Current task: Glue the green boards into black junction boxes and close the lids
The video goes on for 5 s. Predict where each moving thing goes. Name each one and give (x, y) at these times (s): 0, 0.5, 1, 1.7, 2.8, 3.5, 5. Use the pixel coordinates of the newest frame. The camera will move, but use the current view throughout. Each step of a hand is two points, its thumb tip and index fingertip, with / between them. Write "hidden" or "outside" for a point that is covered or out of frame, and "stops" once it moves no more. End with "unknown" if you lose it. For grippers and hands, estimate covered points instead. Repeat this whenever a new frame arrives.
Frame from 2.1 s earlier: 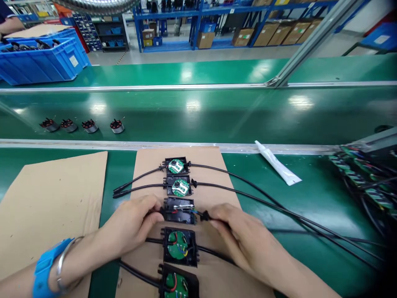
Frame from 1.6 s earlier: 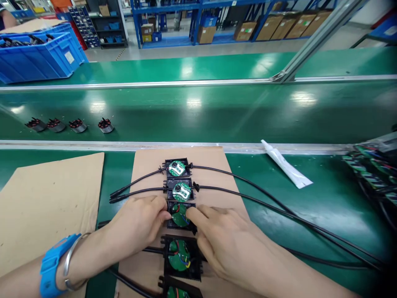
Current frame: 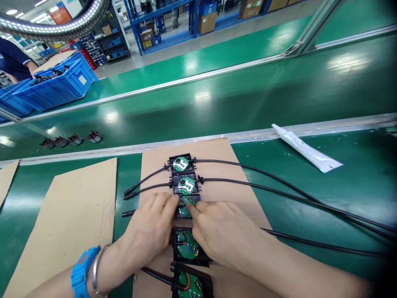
left hand: (168, 212)/(177, 200) (178, 220)/(190, 220) (177, 225)/(199, 212) (189, 230)/(203, 217) (168, 181)/(172, 184) (168, 182)/(171, 183) (180, 197)/(188, 195)
right hand: (197, 220)/(192, 217) (217, 222)/(211, 226) (216, 212)/(214, 219) (211, 208)/(208, 217) (205, 187)/(204, 188) (197, 189)/(190, 187) (203, 184)/(205, 192)

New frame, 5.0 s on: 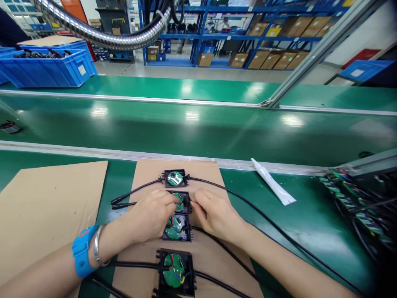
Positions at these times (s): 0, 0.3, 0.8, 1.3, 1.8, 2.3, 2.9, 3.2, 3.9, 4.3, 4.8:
black junction box with green board and cables: (176, 178) (176, 178) (176, 178) (177, 181) (176, 182) (177, 183) (177, 184) (178, 184) stops
left hand: (171, 213)/(178, 212) (169, 215)/(185, 205) (160, 188)/(167, 182) (158, 177)/(159, 180) (163, 177)/(162, 181) (164, 179)/(165, 182) (161, 183)/(162, 186) (162, 189)/(171, 179) (173, 190)/(176, 191) (171, 191)/(178, 190) (170, 191)/(186, 185)
right hand: (196, 204)/(196, 212) (196, 205)/(195, 211) (197, 187)/(191, 183) (201, 189)/(186, 182) (188, 187)/(185, 190) (186, 192)/(181, 189) (184, 193)/(182, 194) (184, 193)/(180, 194) (193, 192)/(194, 196) (195, 185)/(194, 191) (193, 188)/(190, 188)

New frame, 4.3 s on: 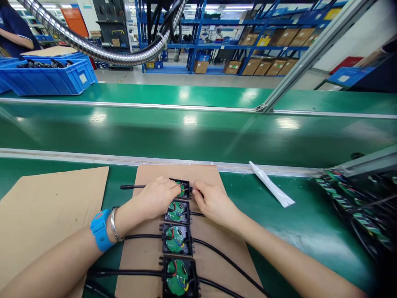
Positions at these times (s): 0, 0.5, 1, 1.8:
left hand: (171, 195)/(179, 194) (171, 195)/(186, 190) (154, 248)/(168, 224) (134, 246)/(136, 238)
right hand: (195, 189)/(195, 195) (193, 192)/(190, 192) (208, 260)/(201, 222) (233, 255)/(211, 221)

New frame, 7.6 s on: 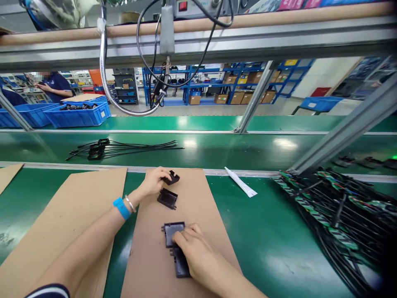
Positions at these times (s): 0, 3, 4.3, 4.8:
stack of empty black boxes: (169, 186) hidden (179, 190) (179, 190)
bundle of green boards with cables: hidden outside (246, 201) (198, 162)
right hand: (192, 250)/(179, 250) outside outside (305, 128)/(322, 140)

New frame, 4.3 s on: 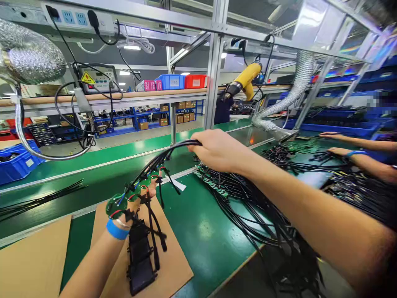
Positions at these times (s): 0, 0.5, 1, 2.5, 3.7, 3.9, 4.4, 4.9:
bundle of green boards with cables: (138, 190) (120, 179) (138, 248) hidden hidden hidden hidden hidden
round green board with cables: hidden hidden hidden (127, 230) (124, 208) stops
round green board with cables: hidden hidden hidden (132, 256) (130, 246) (130, 219) (125, 217) (125, 217)
right hand: (191, 145)/(196, 154) (160, 147)/(170, 150) (178, 211)/(171, 193) (135, 238)/(138, 232) (137, 260)/(141, 250) (146, 220)/(142, 217) (146, 226)/(142, 226) (135, 282)/(134, 262)

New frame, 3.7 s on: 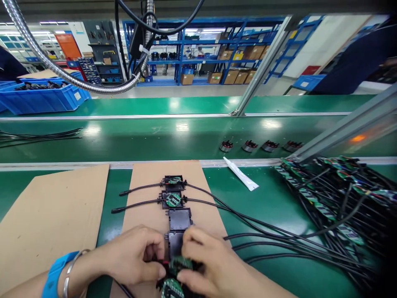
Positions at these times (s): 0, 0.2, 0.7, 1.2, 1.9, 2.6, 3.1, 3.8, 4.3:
round green board with cables: (181, 266) (181, 216) (176, 215) stops
round green board with cables: (172, 290) (172, 290) (172, 290) (177, 297) (176, 241) (172, 240) stops
round green board with cables: hidden hidden hidden outside outside outside (176, 284) (178, 279) (178, 279)
white glue tube: (241, 175) (241, 175) (241, 175) (241, 175) (241, 175) (241, 175) (241, 175) (239, 172) (192, 161)
left hand: (160, 275)/(161, 262) (165, 230)/(164, 224) (158, 236)/(162, 216) (154, 268)/(164, 267) (153, 236)/(149, 244) (139, 287)/(147, 291) (140, 279)/(141, 285) (152, 242)/(152, 247) (185, 153)/(185, 155)
right hand: (184, 277)/(191, 266) (199, 221)/(191, 211) (198, 228)/(190, 223) outside/(180, 279) (201, 242)/(199, 249) (229, 290)/(219, 293) (225, 276)/(223, 289) (239, 180)/(241, 178) (192, 168)/(196, 158)

